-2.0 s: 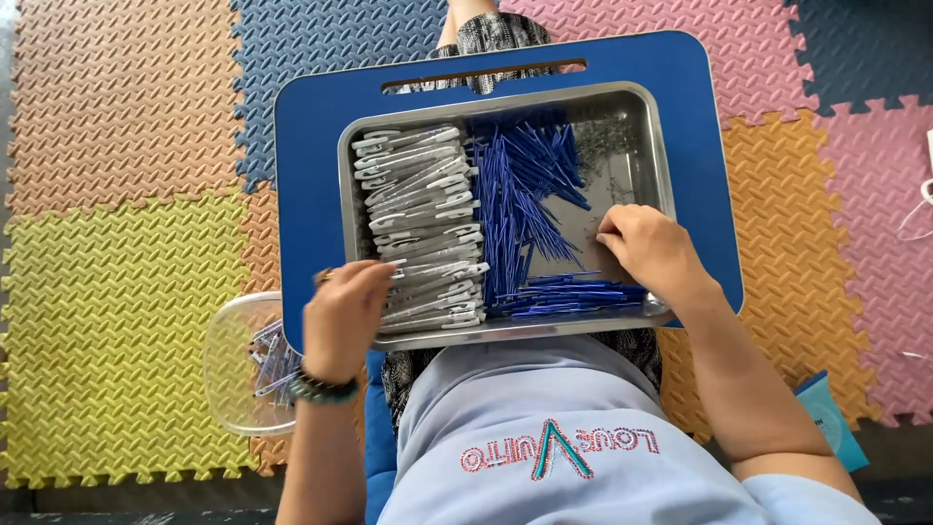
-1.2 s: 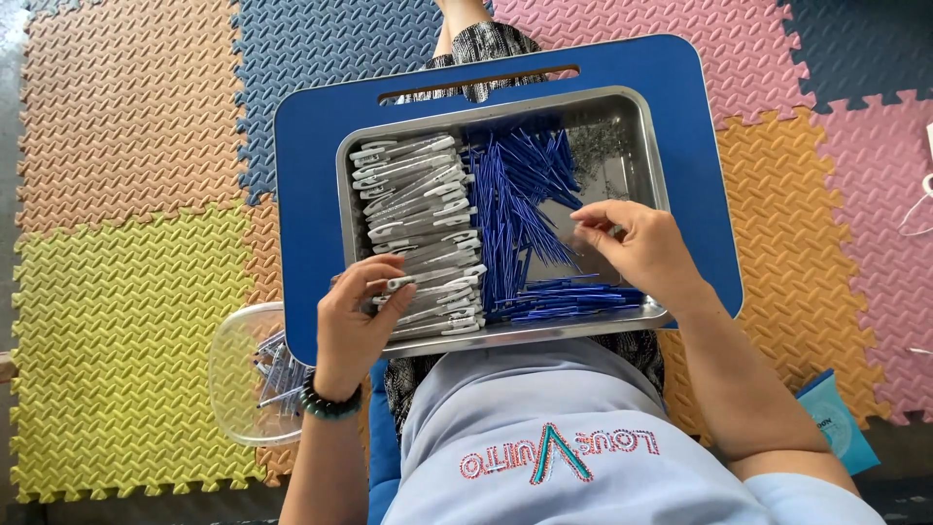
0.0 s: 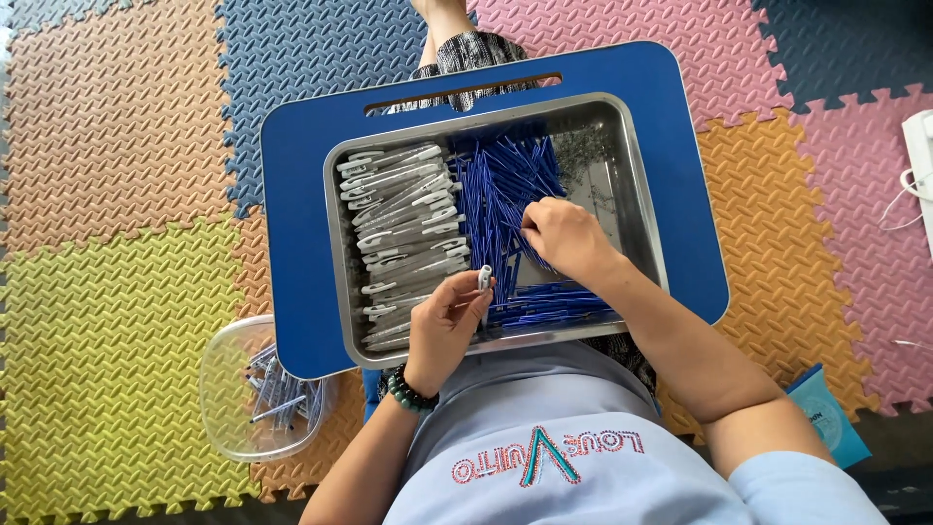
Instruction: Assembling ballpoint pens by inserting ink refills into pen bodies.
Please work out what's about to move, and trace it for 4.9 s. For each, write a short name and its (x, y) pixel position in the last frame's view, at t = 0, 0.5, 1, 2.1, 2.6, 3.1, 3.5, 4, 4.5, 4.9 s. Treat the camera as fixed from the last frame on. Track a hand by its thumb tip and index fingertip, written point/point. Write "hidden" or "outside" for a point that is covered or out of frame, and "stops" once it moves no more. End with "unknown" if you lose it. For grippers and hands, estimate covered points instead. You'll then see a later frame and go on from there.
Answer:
clear pen body with white clip: (484, 289) (486, 289) (483, 287) (489, 290) (488, 293) (485, 299) (482, 300) (238, 363) hidden hidden
left hand: (491, 295)/(485, 275) (488, 297)/(486, 278) (487, 295)/(482, 276) (492, 298)/(490, 272) (489, 301)/(491, 276) (489, 301)/(490, 278) (485, 302)/(486, 281) (239, 373)/(237, 369) (406, 309)/(413, 293) (404, 300)/(412, 283)
right hand: (528, 230)/(531, 229) (517, 221)/(526, 169) (520, 267)/(520, 262) (508, 247)/(505, 208) (515, 234)/(511, 221) (510, 244)/(507, 241) (513, 247)/(505, 241) (574, 225)/(572, 223) (560, 225)/(561, 223) (563, 217)/(557, 211)

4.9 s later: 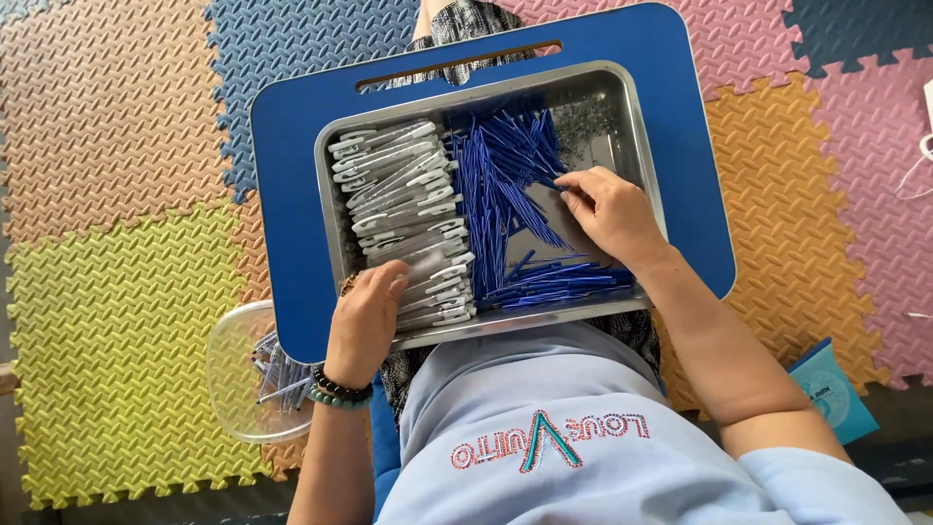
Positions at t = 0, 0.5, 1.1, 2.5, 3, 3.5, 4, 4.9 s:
clear pen body with white clip: (418, 268) (416, 274) (485, 272) (491, 278) (476, 280) (481, 278) stops
blue ink refill: hidden hidden hidden hidden hidden (493, 211) (493, 225) (497, 235)
left hand: (400, 284)/(408, 267) (448, 287)/(433, 253) (493, 277)/(491, 254) (493, 282)/(489, 252) (471, 278)/(471, 244) (480, 282)/(460, 236) (487, 284)/(485, 247) (485, 284)/(483, 248)
right hand: (565, 195)/(558, 189) (564, 191)/(557, 184) (497, 264)/(492, 254) (503, 258)/(496, 253) (525, 208)/(516, 189) (502, 207)/(500, 168) (500, 218)/(496, 184) (506, 221)/(503, 191)

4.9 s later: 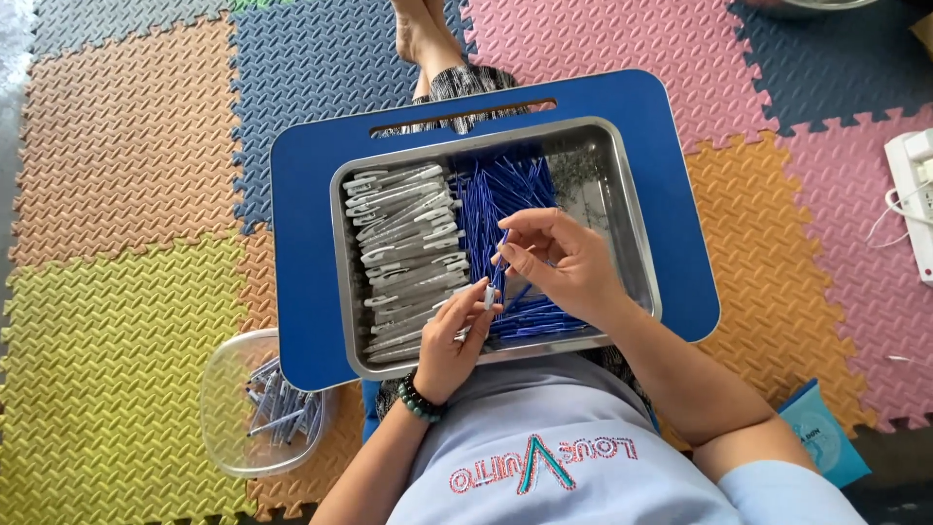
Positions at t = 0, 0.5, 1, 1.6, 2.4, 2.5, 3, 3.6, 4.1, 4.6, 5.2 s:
clear pen body with white clip: (488, 303) (463, 296) (478, 302) (483, 299) (479, 296) (479, 296) (477, 310) (482, 320) (440, 296) (249, 430) hidden
left hand: (486, 311)/(485, 276) (460, 296)/(441, 261) (477, 305)/(470, 273) (481, 305)/(481, 275) (477, 300)/(480, 272) (477, 300)/(480, 273) (478, 300)/(483, 276) (480, 304)/(488, 285) (431, 300)/(439, 272) (220, 401)/(209, 390) (384, 237)/(389, 224)
right hand: (507, 250)/(505, 223) (518, 284)/(517, 280) (513, 276)/(506, 271) (513, 269)/(506, 268) (495, 246)/(493, 245) (495, 245)/(495, 245) (497, 252)/(497, 257) (499, 257)/(494, 257) (529, 222)/(522, 214) (577, 238)/(574, 228) (573, 229)/(575, 228)

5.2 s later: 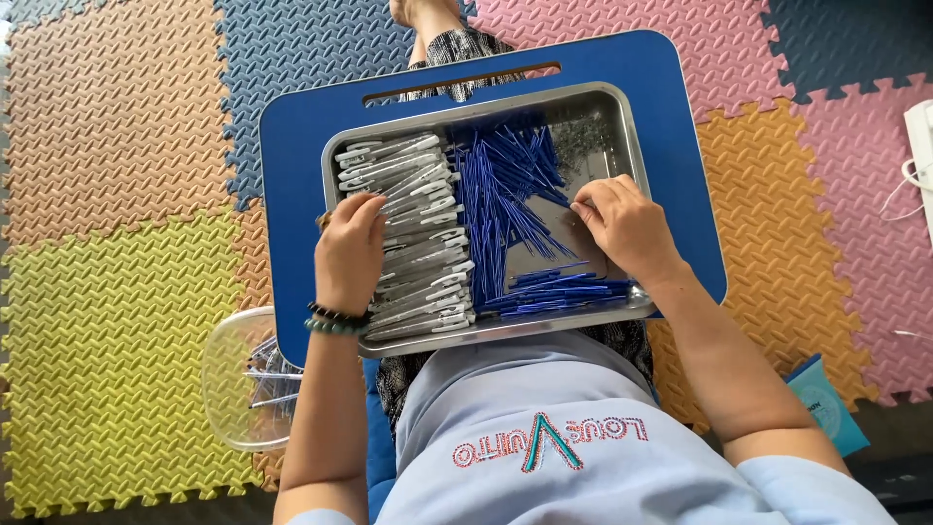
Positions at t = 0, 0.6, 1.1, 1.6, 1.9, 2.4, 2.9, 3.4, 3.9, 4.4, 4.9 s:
clear pen body with white clip: hidden hidden (427, 207) (506, 263) (508, 254) (508, 252) (506, 251) (501, 260) (499, 264) (480, 255) (501, 260)
left hand: (380, 215)/(384, 201) (416, 201)/(411, 181) (438, 214)/(424, 191) (505, 265)/(494, 209) (510, 267)/(503, 220) (509, 270)/(503, 220) (509, 269)/(500, 222) (502, 262)/(494, 214) (501, 263)/(494, 212) (475, 246)/(452, 199) (505, 262)/(499, 214)
right hand: (578, 203)/(581, 202) (579, 203)/(576, 195) (580, 201)/(577, 195) (569, 199)/(569, 189) (504, 222)/(509, 209) (511, 219)/(514, 212) (506, 225)/(510, 220) (519, 224)/(519, 209) (521, 229)/(525, 217) (527, 227)/(529, 218) (550, 176)/(555, 144)

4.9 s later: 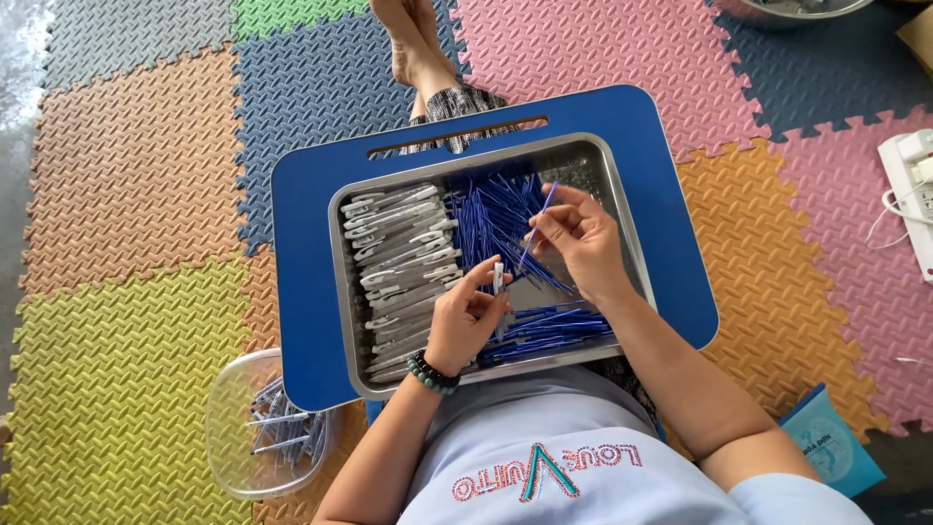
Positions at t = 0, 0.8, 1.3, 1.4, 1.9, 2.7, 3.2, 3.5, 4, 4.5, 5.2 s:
clear pen body with white clip: (499, 296) (501, 290) (499, 297) (499, 297) (498, 297) (497, 292) (499, 292) (498, 295) (503, 293) (501, 292) (505, 278)
blue ink refill: (536, 226) (502, 254) hidden hidden hidden hidden hidden hidden hidden hidden hidden
short blue pen plunger: hidden hidden hidden hidden hidden hidden (510, 252) (505, 249) (505, 251) (507, 250) (517, 233)
left hand: (502, 298)/(496, 253) (504, 301)/(499, 258) (501, 296)/(491, 250) (502, 297)/(495, 254) (501, 298)/(494, 254) (500, 296)/(494, 253) (498, 298)/(491, 254) (500, 299)/(490, 254) (506, 304)/(498, 264) (507, 302)/(498, 274) (506, 298)/(508, 280)
right hand: (540, 218)/(544, 189) (507, 256)/(498, 225) (545, 244)/(545, 233) (546, 244)/(547, 236) (543, 244)/(542, 235) (605, 188)/(606, 158) (519, 272)/(514, 234) (514, 264)/(503, 225) (503, 260)/(500, 216) (502, 267)/(502, 230) (516, 228)/(516, 207)

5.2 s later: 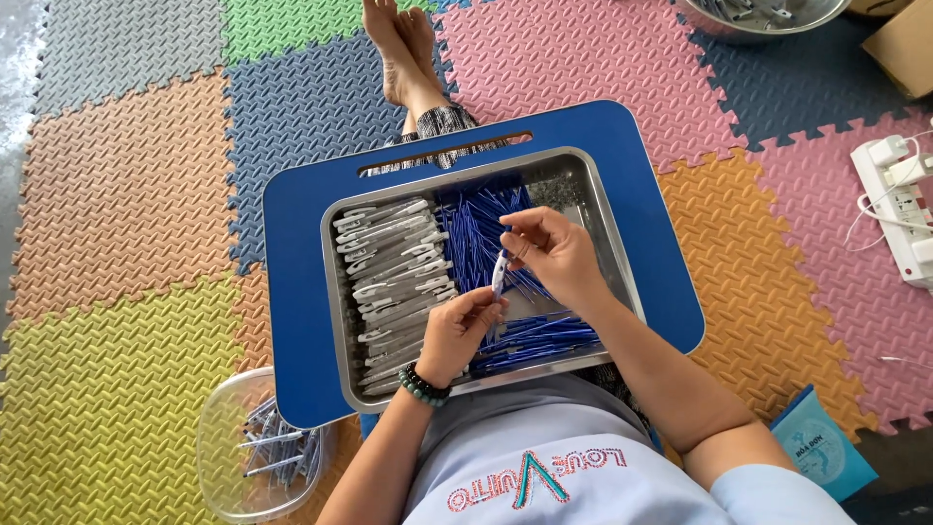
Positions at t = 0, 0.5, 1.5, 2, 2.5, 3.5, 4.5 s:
clear pen body with white clip: (496, 289) (492, 288) (478, 293) (269, 312) hidden hidden hidden
left hand: (497, 308)/(498, 291) (487, 302)/(488, 285) (476, 304)/(480, 286) (287, 321)/(264, 309) (265, 421)/(245, 417) (405, 324)/(404, 300) (428, 322)/(434, 303)
right hand: (505, 239)/(504, 219) (502, 237)/(507, 225) (492, 227)/(489, 233) (530, 233)/(520, 223) (561, 294)/(564, 290) (541, 261)/(525, 241) (575, 252)/(576, 242)

